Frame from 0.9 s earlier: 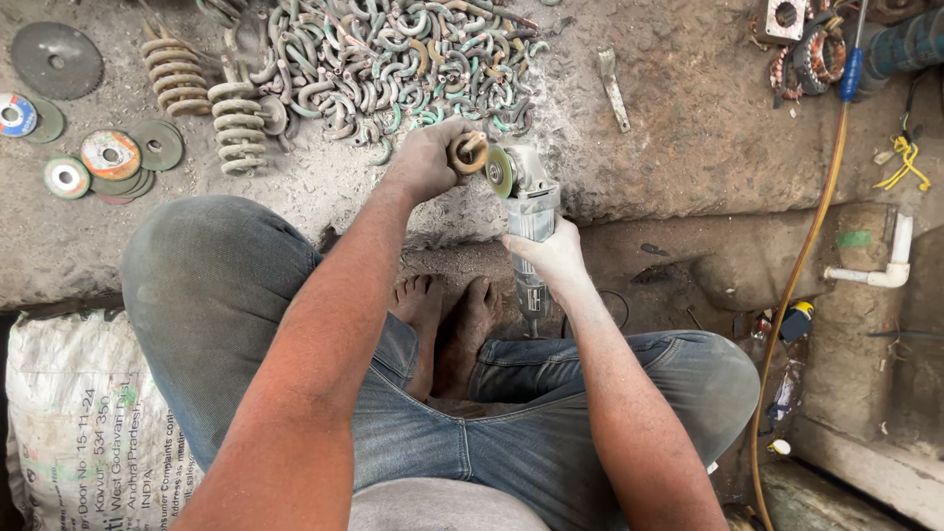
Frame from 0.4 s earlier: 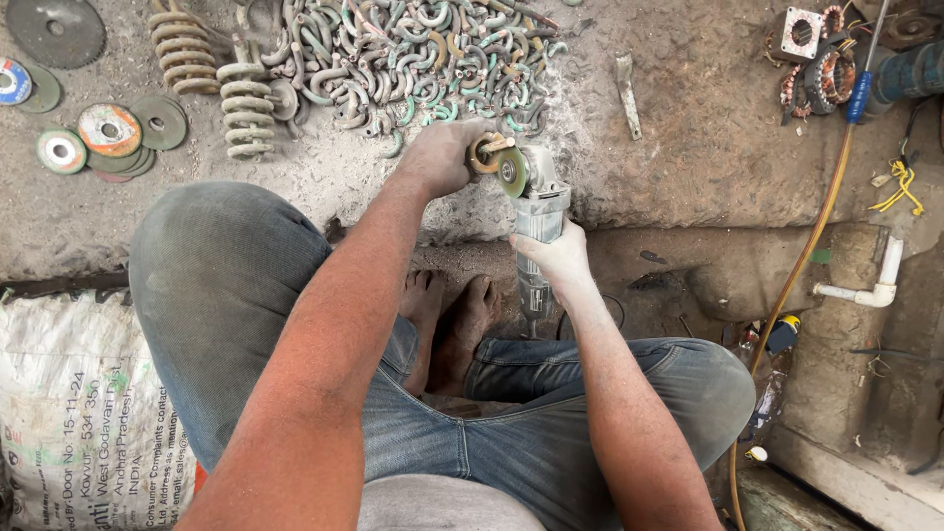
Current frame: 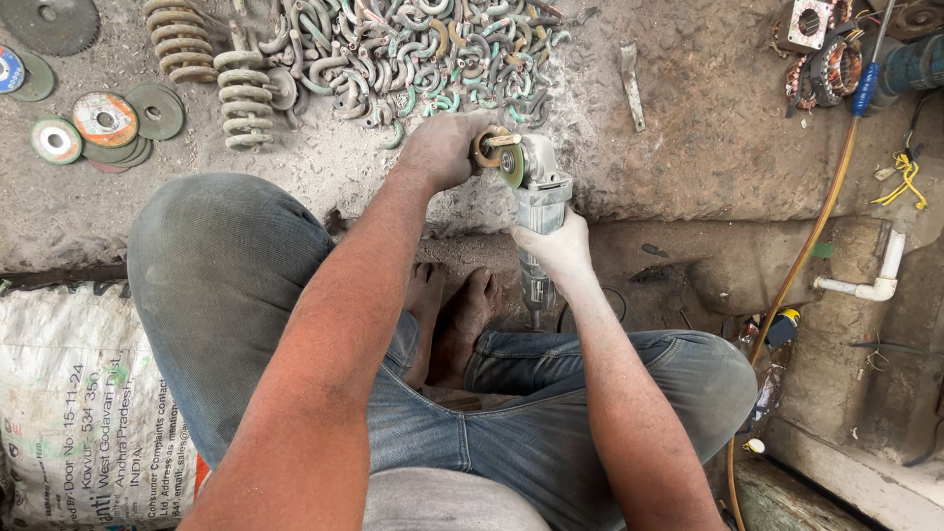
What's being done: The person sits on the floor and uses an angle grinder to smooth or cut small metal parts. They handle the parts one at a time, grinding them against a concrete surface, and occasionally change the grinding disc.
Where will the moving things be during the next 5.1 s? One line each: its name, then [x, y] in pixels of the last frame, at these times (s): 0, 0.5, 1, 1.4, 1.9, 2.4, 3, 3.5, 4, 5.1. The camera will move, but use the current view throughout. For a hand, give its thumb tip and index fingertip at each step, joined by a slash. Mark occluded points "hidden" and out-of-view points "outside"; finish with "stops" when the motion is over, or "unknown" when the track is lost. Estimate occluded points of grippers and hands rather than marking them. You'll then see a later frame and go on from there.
grey angle grinder with green disc: [541, 212] [540, 213] [535, 217] [565, 200] [559, 205] [552, 210] [544, 214] [537, 223] [533, 223] [556, 203]
rusty brown metal coil: [490, 148] [487, 146] [484, 143] [483, 150] [494, 170] [479, 136] [486, 155] [487, 156] [486, 158] [485, 141]
left hand: [482, 158]/[492, 137] [481, 164]/[490, 138] [488, 155]/[485, 139] [472, 167]/[494, 114] [484, 181]/[485, 154] [476, 147]/[469, 119] [487, 175]/[485, 125] [481, 177]/[486, 127] [480, 181]/[479, 132] [481, 164]/[462, 114]
right hand: [514, 230]/[527, 211] [512, 229]/[525, 208] [511, 235]/[526, 216] [537, 209]/[549, 199] [533, 214]/[544, 203] [526, 223]/[536, 211] [521, 230]/[527, 216] [512, 239]/[524, 222] [507, 239]/[517, 225] [530, 208]/[541, 198]

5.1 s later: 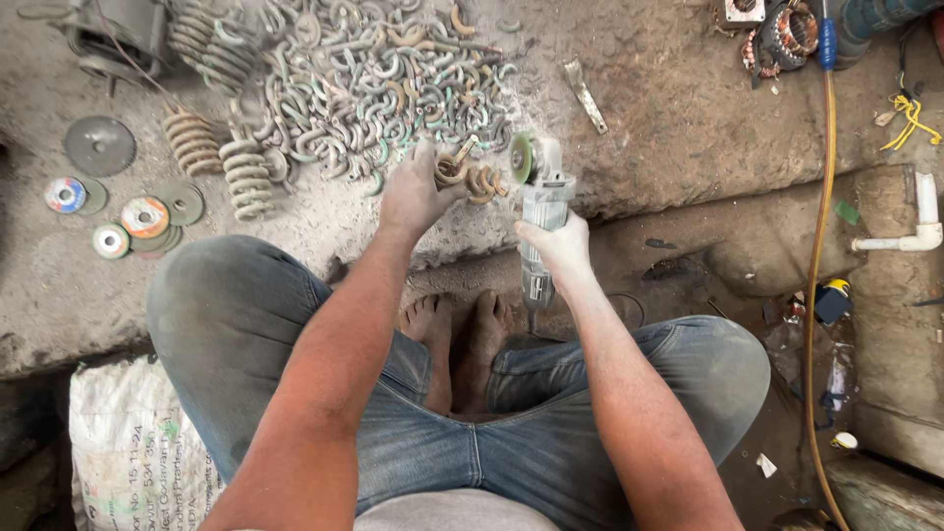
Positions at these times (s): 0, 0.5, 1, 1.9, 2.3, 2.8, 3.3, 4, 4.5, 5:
grey angle grinder with green disc: [543, 215] [530, 228] [518, 233] [515, 233] [513, 232] [533, 218] [527, 222] [515, 237] stops
left hand: [465, 195]/[440, 155] [464, 192]/[452, 157] [454, 202]/[451, 170] [458, 198]/[454, 166] [462, 202]/[451, 174] [450, 205]/[462, 154] [447, 198]/[430, 149] [453, 195]/[450, 175] stops
right hand: [519, 225]/[529, 214] [507, 240]/[515, 226] [499, 248]/[507, 234] [494, 249]/[502, 234] [490, 247]/[497, 236] [509, 226]/[517, 216] [503, 228]/[513, 217] [494, 250]/[501, 233] stops

